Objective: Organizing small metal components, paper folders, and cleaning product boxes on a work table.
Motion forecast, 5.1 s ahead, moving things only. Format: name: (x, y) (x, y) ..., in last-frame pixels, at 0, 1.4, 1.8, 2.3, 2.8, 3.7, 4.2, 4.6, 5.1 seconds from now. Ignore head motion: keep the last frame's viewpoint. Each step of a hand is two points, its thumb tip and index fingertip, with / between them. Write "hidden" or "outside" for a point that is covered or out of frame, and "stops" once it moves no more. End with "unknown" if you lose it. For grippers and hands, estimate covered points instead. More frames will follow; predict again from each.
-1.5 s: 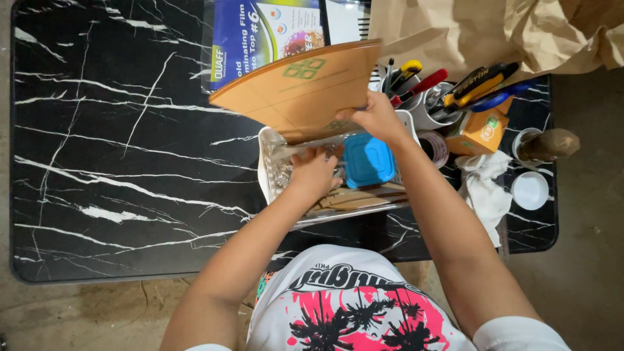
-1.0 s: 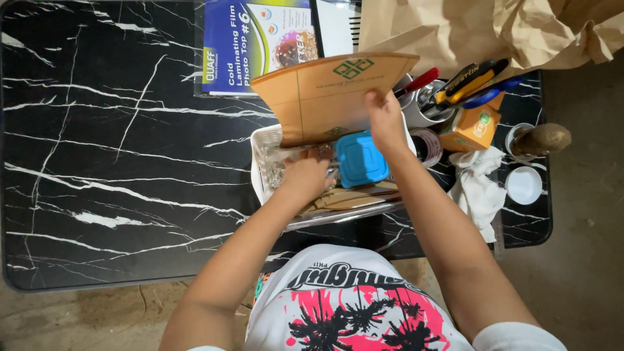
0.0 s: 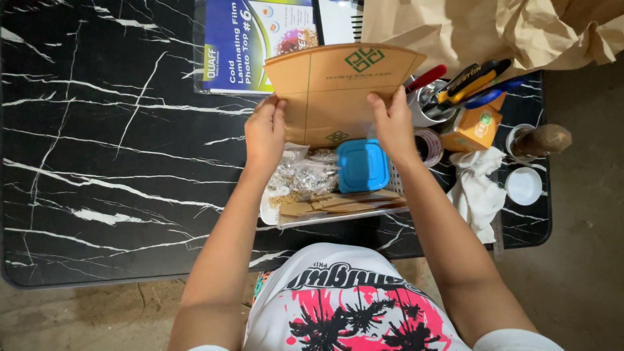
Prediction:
fan-shaped brown template sheets: (339, 90) (266, 65) (266, 65) (266, 65) (266, 65) (266, 65) (266, 65) (262, 80) (261, 100)
white perforated plastic basket: (333, 181) (331, 181) (322, 175) (276, 161) (278, 161) (278, 154) (282, 159) stops
white slotted scraper with black edge: (339, 21) (339, 21) (339, 21) (339, 21) (331, 19) outside (473, 6) (468, 26) (311, 48)
left hand: (282, 103)/(280, 98) (254, 160)/(251, 129) (243, 156)/(241, 127) (185, 139)/(181, 113) (190, 138)/(185, 115) (192, 134)/(188, 110) (206, 118)/(195, 97) (223, 106)/(225, 98) (222, 121)/(221, 107)
right hand: (373, 95)/(382, 86) (397, 160)/(403, 156) (390, 155)/(394, 157) (353, 117)/(355, 122) (312, 57)/(334, 28) outside (472, 53)/(495, 41) (453, 73)/(470, 66) (368, 76)/(369, 57)

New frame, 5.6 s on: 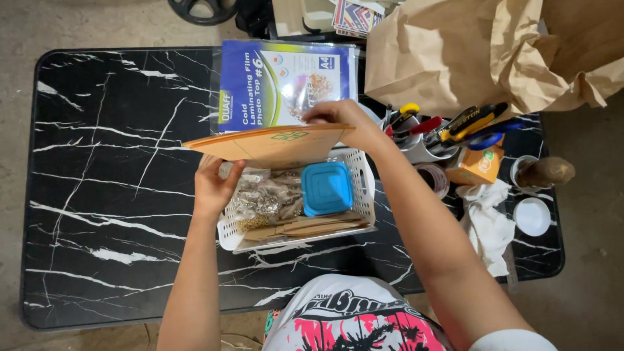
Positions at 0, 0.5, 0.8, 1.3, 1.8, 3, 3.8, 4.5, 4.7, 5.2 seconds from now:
fan-shaped brown template sheets: (273, 145) (275, 129) (152, 86) stops
white perforated plastic basket: (295, 200) (295, 200) (299, 195) (295, 204) (292, 206) (154, 188) (136, 110) (150, 84) stops
white slotted scraper with black edge: (331, 146) hidden hidden hidden hidden hidden (81, 19) stops
left hand: (243, 164)/(239, 158) (239, 153)/(233, 149) (234, 163)/(215, 142) (226, 220)/(224, 208) (224, 219)/(221, 205) (104, 236)/(102, 227) (157, 184)/(134, 177) (182, 157)/(159, 150) (188, 157)/(166, 150) (195, 151)/(181, 150)
right hand: (314, 131)/(306, 123) (355, 163)/(357, 143) (359, 184)/(369, 161) (361, 212)/(361, 191) (357, 211)/(353, 195) (261, 157)/(262, 141) (309, 144)/(302, 128) (311, 144)/(307, 130) (309, 138)/(308, 126) (266, 119)/(274, 125)

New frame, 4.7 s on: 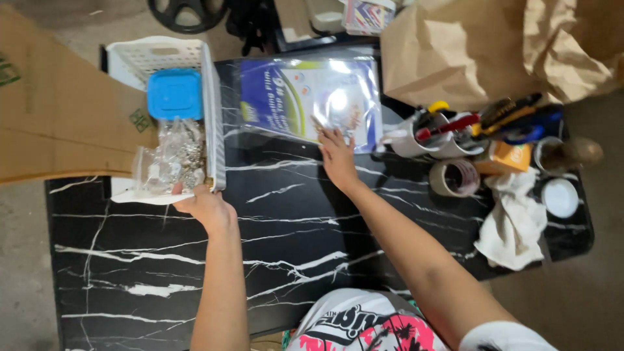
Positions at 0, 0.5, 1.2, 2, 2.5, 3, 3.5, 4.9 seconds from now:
white perforated plastic basket: (164, 121) (168, 119) (168, 125) (180, 122) stops
blue laminating film pack: (310, 102) (306, 100) (281, 117) (286, 109) stops
white mug with red and yellow tools: (415, 134) (415, 134) (415, 134) (415, 134) (440, 125) (425, 133) (377, 189) (202, 233)
white mug with scissors and cutter: (460, 138) (460, 138) (460, 138) (460, 138) (460, 138) (469, 125) (461, 126) (269, 222)
left hand: (203, 186)/(179, 181) (210, 180)/(194, 180) (214, 185)/(197, 187) (212, 188)/(199, 186) (432, 146)/(412, 115) (428, 139)/(411, 122) (369, 196)/(350, 181) (195, 243)/(197, 244)
right hand: (323, 148)/(319, 136) (277, 135)/(285, 139) (321, 138)/(331, 125) (343, 142)/(348, 128) (484, 148)/(466, 152) (461, 136)/(445, 135) (446, 132)/(429, 130) (286, 225)/(290, 246)

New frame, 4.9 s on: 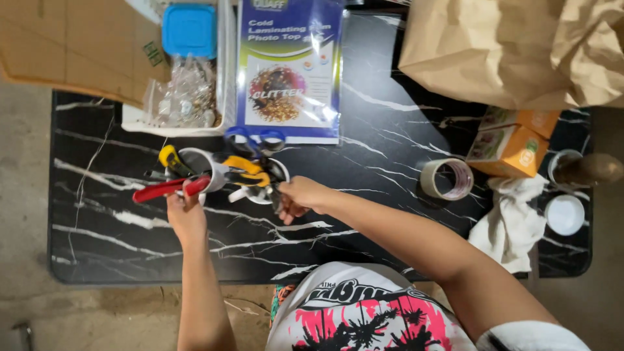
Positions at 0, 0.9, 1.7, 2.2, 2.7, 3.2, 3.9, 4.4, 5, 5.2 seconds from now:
white mug with red and yellow tools: (195, 174) (203, 186) stops
roll of tape: (447, 179) (399, 201) (332, 181) (331, 188) stops
small orange carton: (509, 152) (509, 152) (453, 192) (431, 198) (438, 179) (443, 185) (437, 173) (433, 175) (420, 163) (416, 168)
small orange carton: (524, 120) (524, 120) (446, 147) (399, 174) (368, 147) (381, 144) stops
white cloth: (509, 224) (509, 224) (509, 224) (509, 224) (509, 224) (509, 224) (515, 187) (472, 169) (470, 161) (472, 166)
left hand: (189, 183)/(191, 185) (402, 201)/(397, 170) (357, 189)/(357, 163) (382, 195)/(398, 159) (371, 167)/(347, 128) (429, 217)/(435, 148) (444, 177)/(418, 156) (435, 172)/(428, 159) (429, 147)/(415, 137) (437, 164)/(410, 128)
right hand: (282, 187)/(281, 208) (412, 197)/(414, 187) (442, 176)/(461, 143) (435, 230)/(450, 174) (471, 189)/(476, 155) (464, 227)/(489, 162) (505, 207)/(539, 182) (486, 187)/(479, 169) (460, 174)/(470, 152) (465, 190)/(470, 168)

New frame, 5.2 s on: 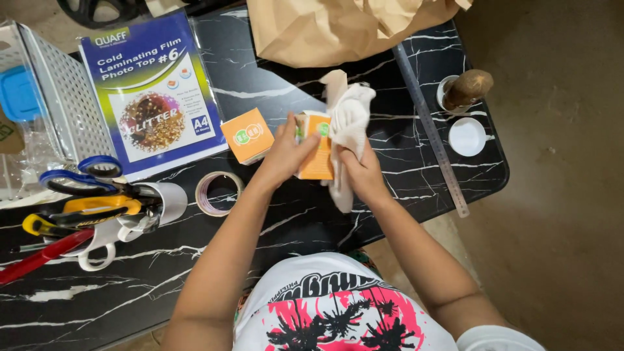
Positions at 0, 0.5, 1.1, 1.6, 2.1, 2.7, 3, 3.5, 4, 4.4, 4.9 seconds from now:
small orange carton: (314, 146) (321, 176) (328, 173) (326, 178) (318, 178) (308, 179) (211, 121) (149, 133) (142, 139) stops
small orange carton: (249, 137) (249, 137) (249, 137) (249, 137) (249, 137) (249, 137) (249, 137) (249, 137) (270, 135) (301, 145) (314, 127)
white cloth: (348, 127) (356, 161) (385, 167) (384, 157) (384, 157) (384, 157) (384, 157) (382, 165) (369, 145) (328, 133) (333, 163)
left hand: (319, 136)/(286, 112) (311, 153)/(328, 157) (324, 186)/(325, 132) (328, 191)/(325, 135) (323, 189)/(315, 129) (321, 206)/(309, 143) (243, 157)/(185, 131) (189, 139)/(144, 146) (275, 160)/(247, 116) (316, 162)/(304, 121) (324, 156)/(287, 109)
right hand: (345, 151)/(343, 129) (346, 128)/(330, 130) (370, 140)/(382, 132) (343, 169)/(337, 154) (327, 193)/(317, 148) (316, 205)/(304, 156) (312, 170)/(316, 124) (363, 157)/(375, 134) (390, 132)/(379, 134) (333, 135)/(332, 109) (350, 120)/(332, 123)

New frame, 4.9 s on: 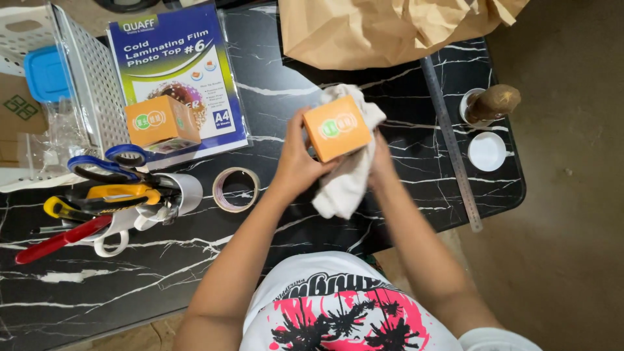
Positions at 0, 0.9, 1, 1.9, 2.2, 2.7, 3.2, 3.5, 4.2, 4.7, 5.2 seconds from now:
small orange carton: (336, 129) (331, 131) (325, 135) (336, 147) (351, 163) (185, 83) (144, 78) (136, 83) (133, 114) stops
white cloth: (349, 166) (366, 136) (366, 141) (354, 175) (385, 179) (383, 182) (378, 178) (376, 181) (370, 194) stops
large brown paper bag: (400, 31) (400, 31) (400, 31) (400, 31) (400, 31) (400, 31) (400, 31) (400, 31) (400, 31) outside (467, 17)
left hand: (342, 159)/(309, 108) (313, 138)/(308, 111) (304, 142)/(310, 114) (311, 127)/(307, 109) (343, 161)/(328, 111) (216, 114)/(162, 99) (180, 89)/(138, 86) (173, 93)/(125, 82) (217, 110)/(184, 100) outside (318, 115)/(318, 78)
right hand: (370, 124)/(351, 126) (376, 102)/(349, 98) (376, 102)/(351, 98) (368, 124)/(355, 122) (370, 135)/(359, 134) (384, 158)/(390, 150) (370, 169)/(379, 149) (371, 169)/(378, 153) (383, 149)/(391, 137) (519, 6)/(574, 3) (484, 118)/(529, 76)

